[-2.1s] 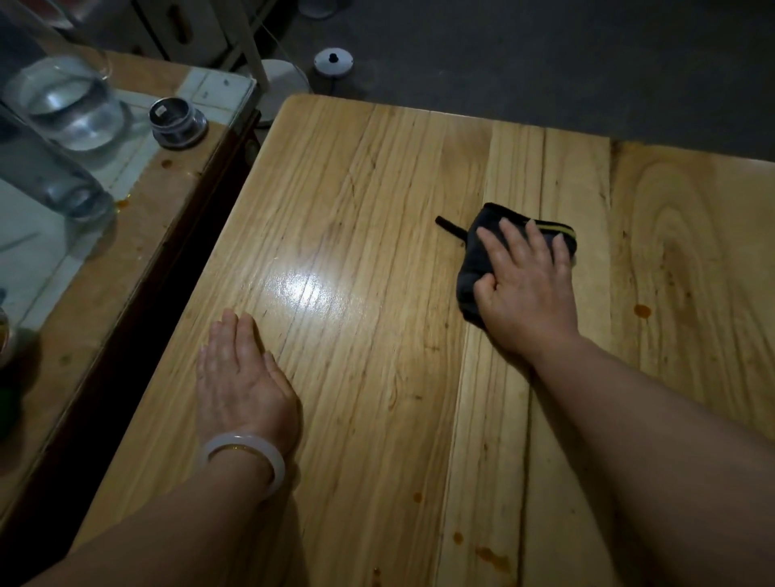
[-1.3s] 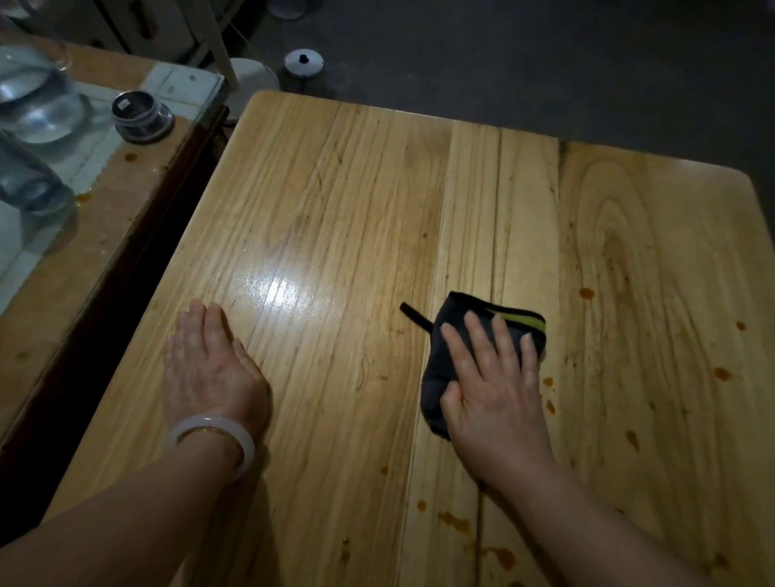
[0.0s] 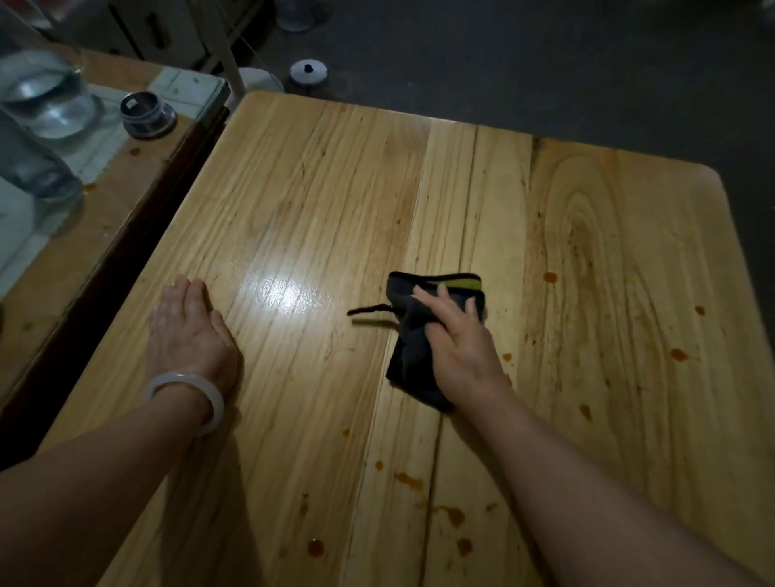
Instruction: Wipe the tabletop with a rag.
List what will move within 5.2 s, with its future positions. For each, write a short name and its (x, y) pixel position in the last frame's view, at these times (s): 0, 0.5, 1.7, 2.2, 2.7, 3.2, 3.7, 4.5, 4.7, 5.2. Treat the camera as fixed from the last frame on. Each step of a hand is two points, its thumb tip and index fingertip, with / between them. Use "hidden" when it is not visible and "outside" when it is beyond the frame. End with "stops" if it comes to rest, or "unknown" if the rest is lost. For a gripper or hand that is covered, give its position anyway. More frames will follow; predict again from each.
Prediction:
dark gray and yellow rag: (430, 333) (431, 339) (443, 327) (495, 294) (467, 357) (487, 309) (538, 233) (510, 330) (518, 292) (577, 227)
left hand: (214, 311)/(192, 279) (422, 305)/(413, 323) (460, 300)/(433, 315) (454, 287)/(475, 296) (373, 289)/(362, 250) (400, 285)/(378, 248) stops
right hand: (433, 316)/(411, 281) (448, 323)/(433, 273) (482, 317)/(495, 279) (487, 281)/(508, 231) (431, 379)/(423, 337) (461, 325)/(454, 291) (514, 237)/(516, 206) (484, 348)/(478, 311) (492, 304)/(488, 269) (552, 229)/(557, 200)

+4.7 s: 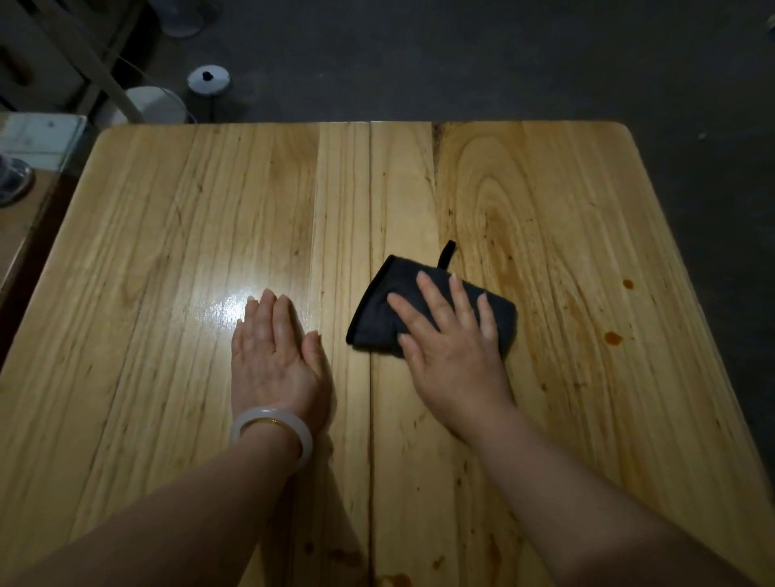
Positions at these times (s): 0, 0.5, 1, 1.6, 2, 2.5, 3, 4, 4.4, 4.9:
dark gray and yellow rag: (431, 311) (485, 223) (479, 311) (454, 340) (528, 258) (513, 342) (519, 362) (552, 328) (552, 322) (576, 239)
right hand: (405, 331)/(397, 291) (460, 230)/(461, 196) (454, 323)/(448, 281) (428, 366)/(418, 321) (502, 267)/(501, 230) (489, 357)/(480, 310) (498, 382)/(481, 333) (527, 337)/(522, 294) (527, 338)/(520, 296) (545, 235)/(559, 206)

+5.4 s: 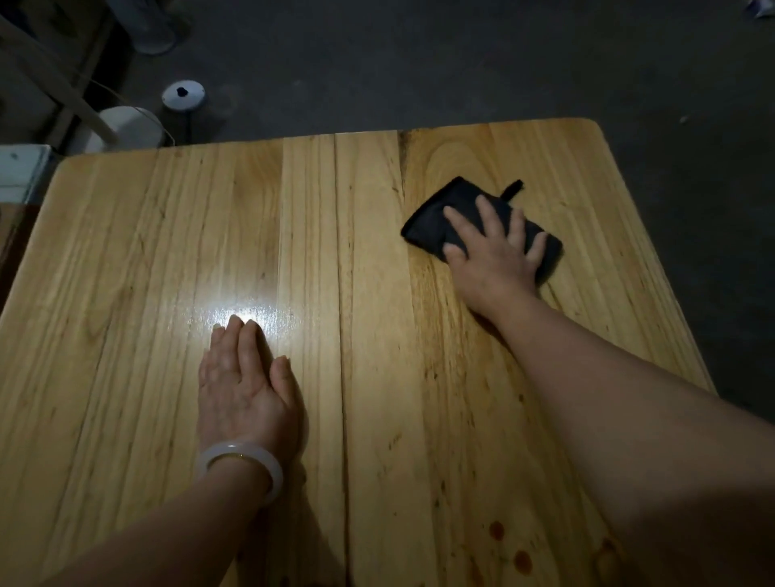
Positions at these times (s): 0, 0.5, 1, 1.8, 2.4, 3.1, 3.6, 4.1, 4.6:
dark gray and yellow rag: (481, 235) (503, 332) (584, 390) (463, 440) (472, 403) (501, 571) (501, 525) (503, 496) outside
left hand: (276, 356)/(246, 322) (274, 356)/(245, 325) (277, 355)/(250, 328) (279, 358)/(250, 328) (349, 450)/(336, 386) (327, 471)/(332, 400) (327, 475)/(333, 400) (327, 465)/(336, 403) (315, 465)/(333, 403)
right hand: (451, 240)/(449, 203) (482, 353)/(464, 312) (551, 399)/(554, 348) (419, 467)/(427, 402) (438, 425)/(432, 373) (516, 510)/(490, 509) (511, 473)/(510, 421) (438, 495)/(449, 424) outside

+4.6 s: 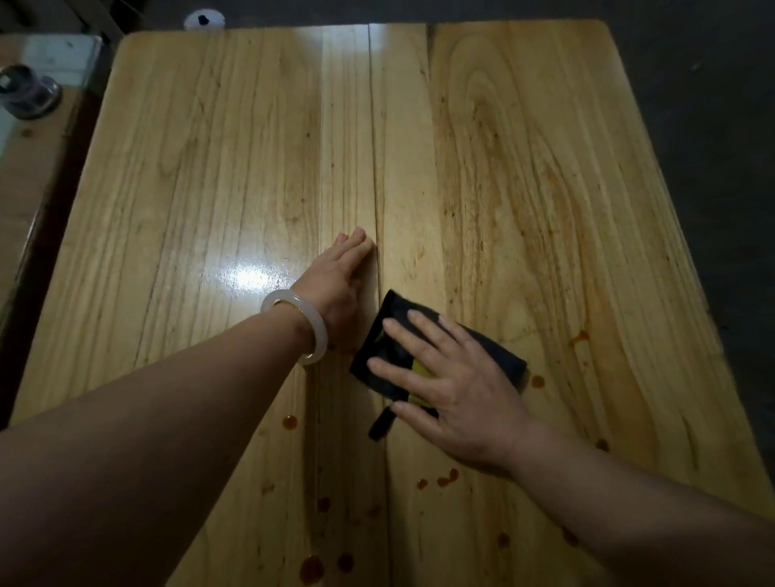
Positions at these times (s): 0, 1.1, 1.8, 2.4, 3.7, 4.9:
dark gray and yellow rag: (434, 361) (358, 351) (324, 316) (301, 376) (229, 477) (306, 519)
left hand: (350, 277)/(366, 231) (184, 343)/(213, 291) (191, 348)/(202, 286) (197, 353)/(205, 289) (135, 442)/(162, 389) (117, 446)/(156, 393)
right hand: (393, 401)/(373, 357) (302, 362)/(301, 314) (274, 338)/(269, 294) (244, 398)/(246, 343) (188, 503)/(170, 473) (267, 565)/(256, 539)

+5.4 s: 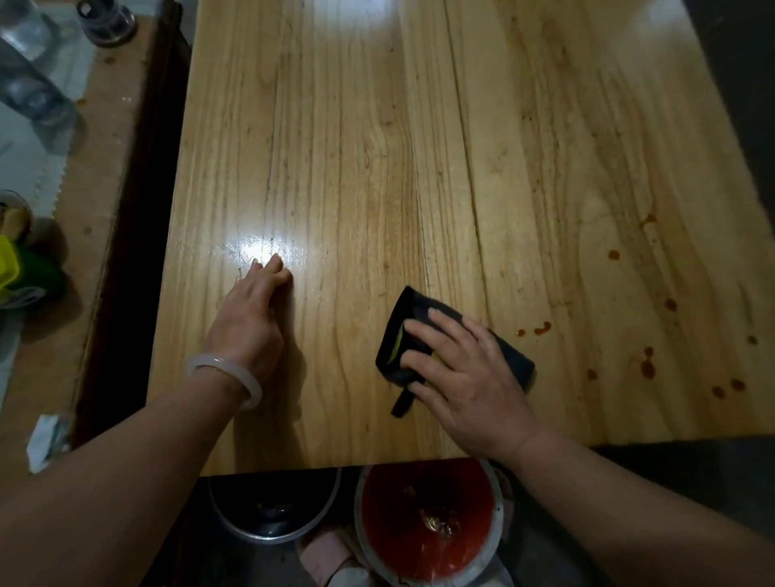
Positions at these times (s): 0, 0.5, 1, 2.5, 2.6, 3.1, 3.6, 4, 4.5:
dark gray and yellow rag: (449, 351) (469, 314) (489, 259) (542, 281) (548, 262) (554, 318) (568, 329) (632, 271) (632, 308)
left hand: (258, 308)/(284, 268) (279, 286)/(278, 265) (415, 289)/(410, 249) (414, 308)/(407, 263) (414, 309)/(407, 265) (415, 305)/(406, 266) stops
right hand: (416, 381)/(406, 361) (438, 333)/(427, 305) (450, 255)/(453, 225) (504, 285)/(502, 254) (509, 264)/(511, 234) (513, 317)/(515, 283) (533, 346)/(524, 310) (592, 261)/(593, 233) (594, 298)/(595, 272)

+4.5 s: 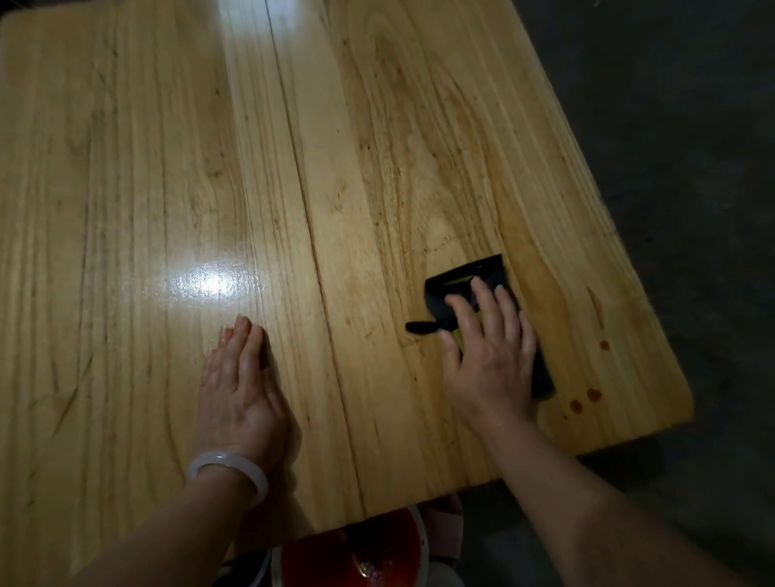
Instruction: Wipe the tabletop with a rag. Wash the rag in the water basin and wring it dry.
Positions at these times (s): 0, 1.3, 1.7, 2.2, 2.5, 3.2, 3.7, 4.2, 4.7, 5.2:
dark gray and yellow rag: (488, 333) (480, 333) (384, 334) (329, 333) (257, 366) outside outside (149, 577) (191, 525) (181, 534)
left hand: (264, 364)/(253, 324) (265, 364)/(254, 324) (268, 361)/(258, 321) (275, 361)/(264, 318) (244, 361)/(250, 317) outside outside outside/(160, 575) (182, 528)/(192, 529) (154, 512)/(187, 522)
right hand: (447, 329)/(453, 297) (438, 328)/(445, 300) (344, 339)/(343, 308) (298, 328)/(290, 305) (237, 337)/(225, 324) outside outside (152, 526)/(151, 529) (211, 520)/(205, 497) (182, 536)/(185, 527)

